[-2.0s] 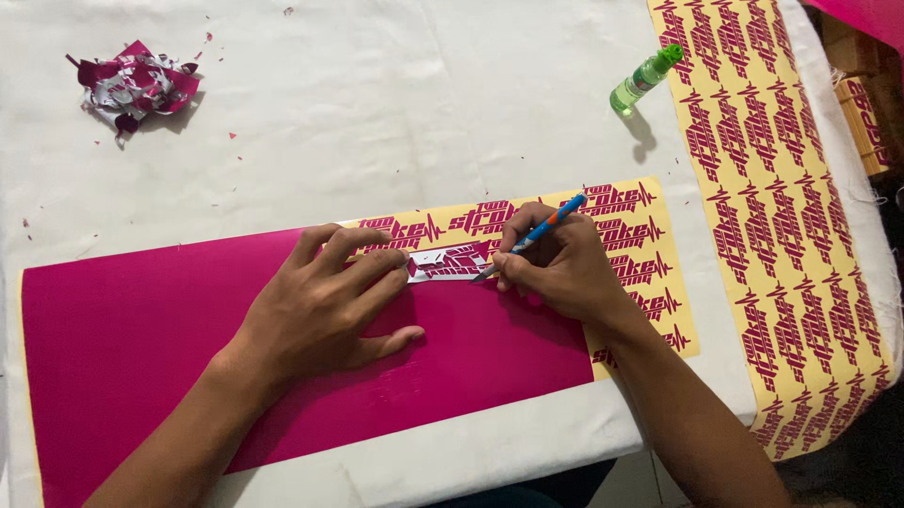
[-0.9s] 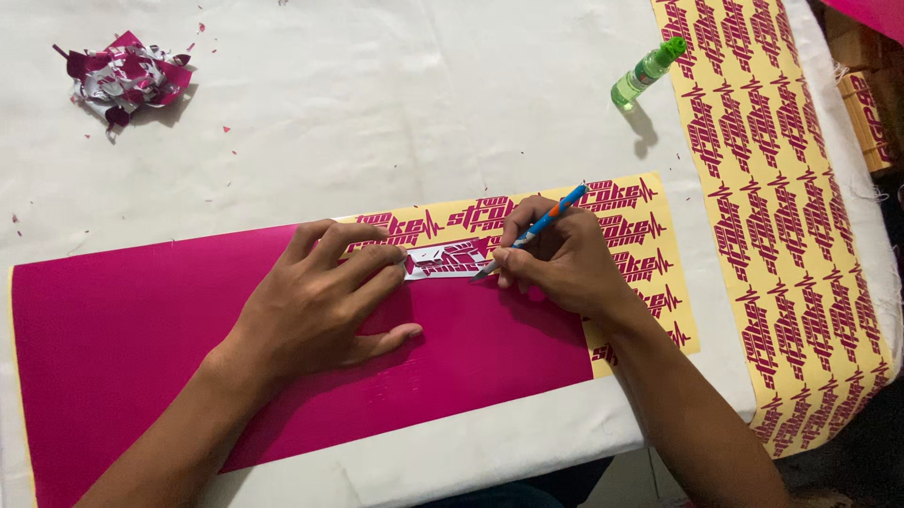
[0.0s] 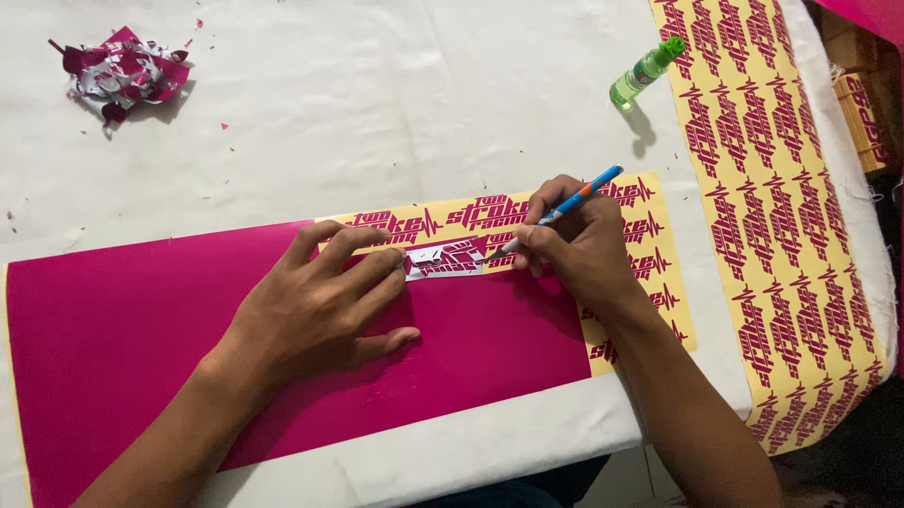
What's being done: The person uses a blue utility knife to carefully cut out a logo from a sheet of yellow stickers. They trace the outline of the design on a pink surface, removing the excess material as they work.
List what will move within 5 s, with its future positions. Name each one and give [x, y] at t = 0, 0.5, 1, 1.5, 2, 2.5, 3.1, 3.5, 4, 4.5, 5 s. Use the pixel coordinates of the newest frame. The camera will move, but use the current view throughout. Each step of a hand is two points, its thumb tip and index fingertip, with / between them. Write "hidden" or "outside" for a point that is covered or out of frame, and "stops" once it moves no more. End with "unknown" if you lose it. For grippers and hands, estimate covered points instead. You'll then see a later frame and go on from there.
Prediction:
pink and white vinyl scrap strip: [442, 260] [441, 260] [439, 261] [436, 259] [430, 260] [429, 260] [429, 260] [425, 260] [422, 257] [422, 257] [422, 265]
left hand: [427, 331]/[400, 271] [426, 329]/[398, 275] [428, 329]/[396, 275] [428, 324]/[393, 272] [421, 323]/[381, 277] [419, 323]/[382, 274] [418, 320]/[381, 272] [409, 316]/[370, 273] [410, 312]/[365, 269] [408, 306]/[362, 267] [382, 268]/[359, 282]

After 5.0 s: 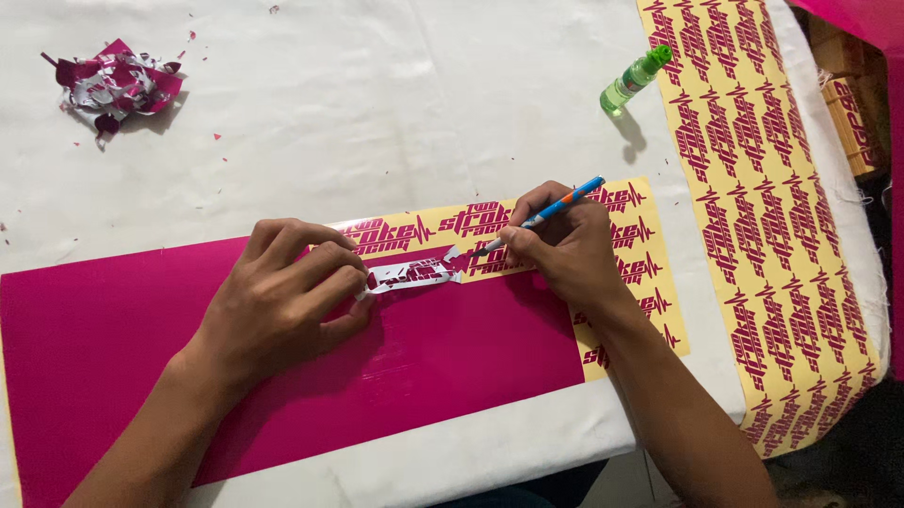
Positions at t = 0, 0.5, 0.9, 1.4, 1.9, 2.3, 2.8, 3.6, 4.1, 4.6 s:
blue craft knife: [538, 217] [541, 216] [540, 217] [539, 218] [545, 215] [552, 215] [559, 207] [553, 202] [545, 206] [531, 201]
pink and white vinyl scrap strip: [412, 272] [409, 265] [404, 263] [394, 272] [442, 308] [499, 323] [82, 56] [83, 74] hidden hidden
left hand: [373, 275]/[349, 289] [356, 253]/[347, 274] [352, 260]/[335, 269] [331, 283]/[322, 276] [416, 365]/[396, 363] [472, 351]/[455, 351] outside [94, 87]/[22, 76] outside [446, 321]/[431, 272]
right hand: [501, 229]/[512, 229] [503, 229]/[514, 227] [503, 230]/[515, 228] [502, 233]/[515, 230] [509, 226]/[522, 228] [520, 223]/[533, 224] [529, 214]/[541, 213] [525, 211]/[533, 210] [513, 217]/[526, 214] [496, 209]/[512, 211]

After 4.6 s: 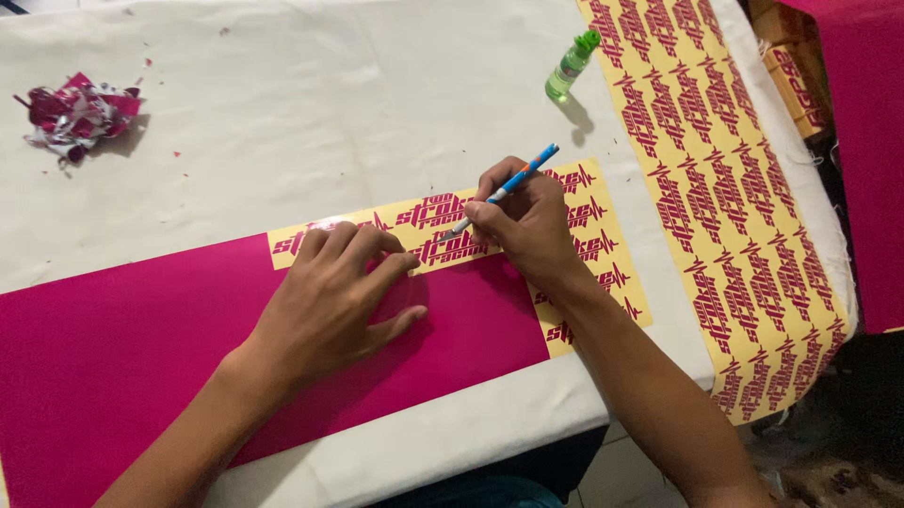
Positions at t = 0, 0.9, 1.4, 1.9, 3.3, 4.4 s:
blue craft knife: [499, 193] [617, 221] [607, 222] [603, 223] [632, 210] [634, 212]
left hand: [424, 311]/[406, 264] [524, 331]/[529, 275] [525, 332]/[530, 276] [535, 319]/[525, 276] [541, 353]/[558, 278] [556, 332]/[574, 284]
right hand: [466, 202]/[481, 204] [580, 228]/[595, 226] [572, 232]/[586, 230] [569, 233]/[586, 229] [596, 210]/[613, 212] [603, 215]/[613, 214]

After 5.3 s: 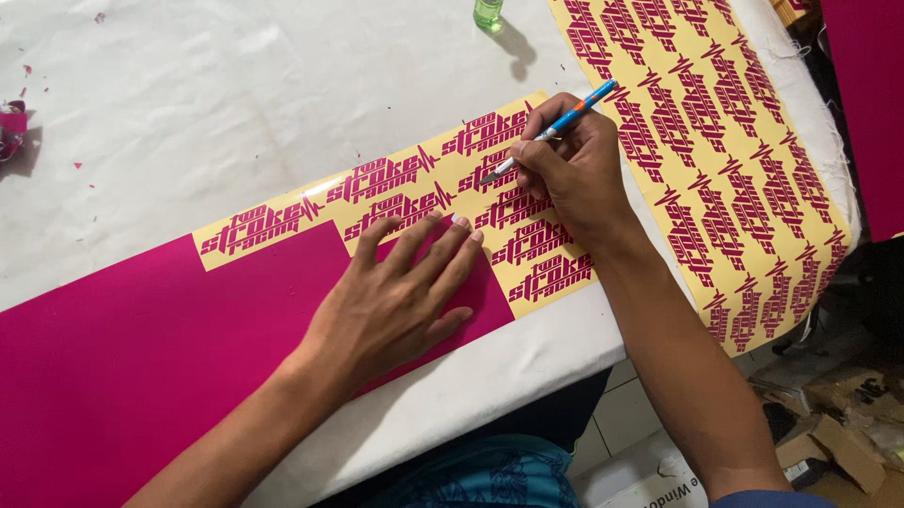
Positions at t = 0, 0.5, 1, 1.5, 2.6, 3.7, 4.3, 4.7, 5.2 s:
blue craft knife: [549, 133] [546, 133] [546, 134] [546, 134] [536, 140] [495, 177] [492, 180] [479, 184] [493, 179]
pink and white vinyl scrap strip: [462, 222] [452, 222] [448, 224] [445, 225] [421, 249] [407, 250] stops
left hand: [471, 309]/[475, 237] [468, 305]/[468, 238] [473, 313]/[466, 242] [465, 319]/[460, 246] [432, 338]/[414, 266] [418, 333]/[398, 273] [417, 331]/[393, 274] stops
right hand: [511, 142]/[526, 139] [508, 142]/[527, 139] [508, 145]/[524, 140] [510, 146]/[526, 141] [502, 152]/[517, 145] [462, 195]/[477, 190] [460, 197]/[474, 189] [447, 198]/[461, 190] [460, 189]/[475, 185]

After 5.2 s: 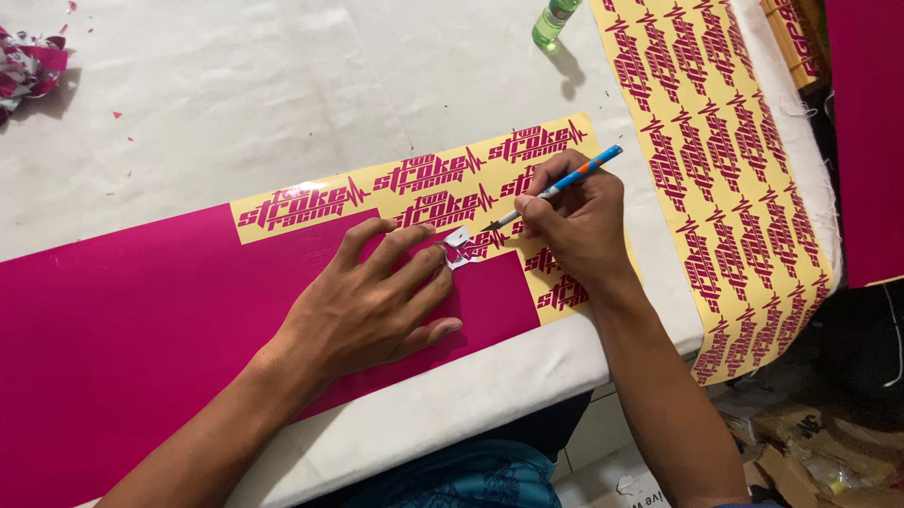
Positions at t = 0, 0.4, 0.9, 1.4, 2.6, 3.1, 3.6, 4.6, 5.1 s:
blue craft knife: [552, 189] [552, 194] [544, 197] [537, 195] [528, 189] [525, 189] [527, 189] [527, 194] [519, 198]
pink and white vinyl scrap strip: [458, 247] [454, 248] [447, 247] [449, 245] [435, 247] [436, 248] [434, 248] stops
left hand: [468, 325]/[442, 271] [469, 315]/[433, 275] [462, 308]/[422, 266] [462, 303]/[421, 266] [456, 296]/[402, 269] [453, 292]/[401, 265] [452, 291]/[400, 264] [446, 286]/[394, 262] [445, 284]/[388, 261]
right hand: [519, 195]/[533, 193] [514, 200]/[530, 199] [509, 206]/[524, 203] [500, 204]/[515, 204] [494, 196]/[510, 195] [492, 198]/[508, 197] [493, 199]/[508, 196] [493, 202]/[507, 204] [484, 208]/[496, 209]

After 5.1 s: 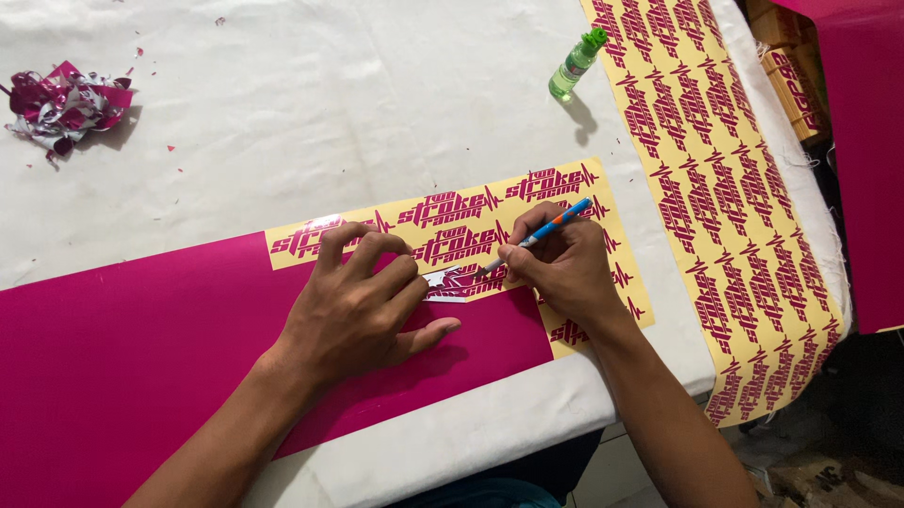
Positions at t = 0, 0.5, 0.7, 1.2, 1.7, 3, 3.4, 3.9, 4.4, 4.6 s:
blue craft knife: [533, 237] [531, 240] [539, 237] [505, 245] [531, 226] [522, 236] [521, 236] [516, 237] [543, 224] [544, 223]
pink and white vinyl scrap strip: [446, 284] [447, 284] [446, 286] [438, 287] [439, 289] [422, 291] stops
left hand: [461, 317]/[408, 293] [458, 317]/[404, 293] [458, 316]/[405, 289] [458, 316]/[403, 287] [431, 352]/[396, 308] [422, 335]/[375, 311] [417, 335]/[373, 309] stops
right hand: [500, 246]/[511, 247] [501, 249]/[512, 250] [508, 247]/[520, 246] [474, 255]/[487, 253] [504, 232]/[516, 233] [491, 245]/[507, 240] [490, 245]/[507, 240] [486, 245]/[503, 240] [515, 227]/[532, 227] [517, 228]/[534, 227]

